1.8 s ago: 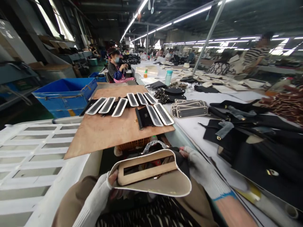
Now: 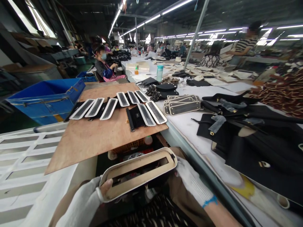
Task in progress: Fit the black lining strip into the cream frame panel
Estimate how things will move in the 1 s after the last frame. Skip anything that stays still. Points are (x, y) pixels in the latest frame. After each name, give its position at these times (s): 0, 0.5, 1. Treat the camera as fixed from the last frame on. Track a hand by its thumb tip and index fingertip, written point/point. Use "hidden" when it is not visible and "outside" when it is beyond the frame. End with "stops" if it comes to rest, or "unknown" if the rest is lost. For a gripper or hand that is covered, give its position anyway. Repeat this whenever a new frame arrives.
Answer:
left hand: (113, 176)/(111, 181) (107, 173)/(107, 172) (104, 180)/(108, 173)

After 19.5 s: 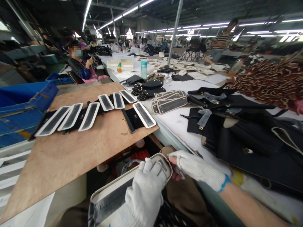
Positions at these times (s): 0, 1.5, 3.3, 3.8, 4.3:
black bag with cream frame panel: (130, 192) (133, 191) (133, 193) (137, 195) (139, 193)
black lining strip with white border: (130, 189) (133, 186) (132, 187) (135, 185) (137, 185)
left hand: (160, 185)/(165, 173) (151, 163)/(154, 162) (161, 159)/(163, 158) (78, 207)/(86, 195) (89, 211)/(90, 196)

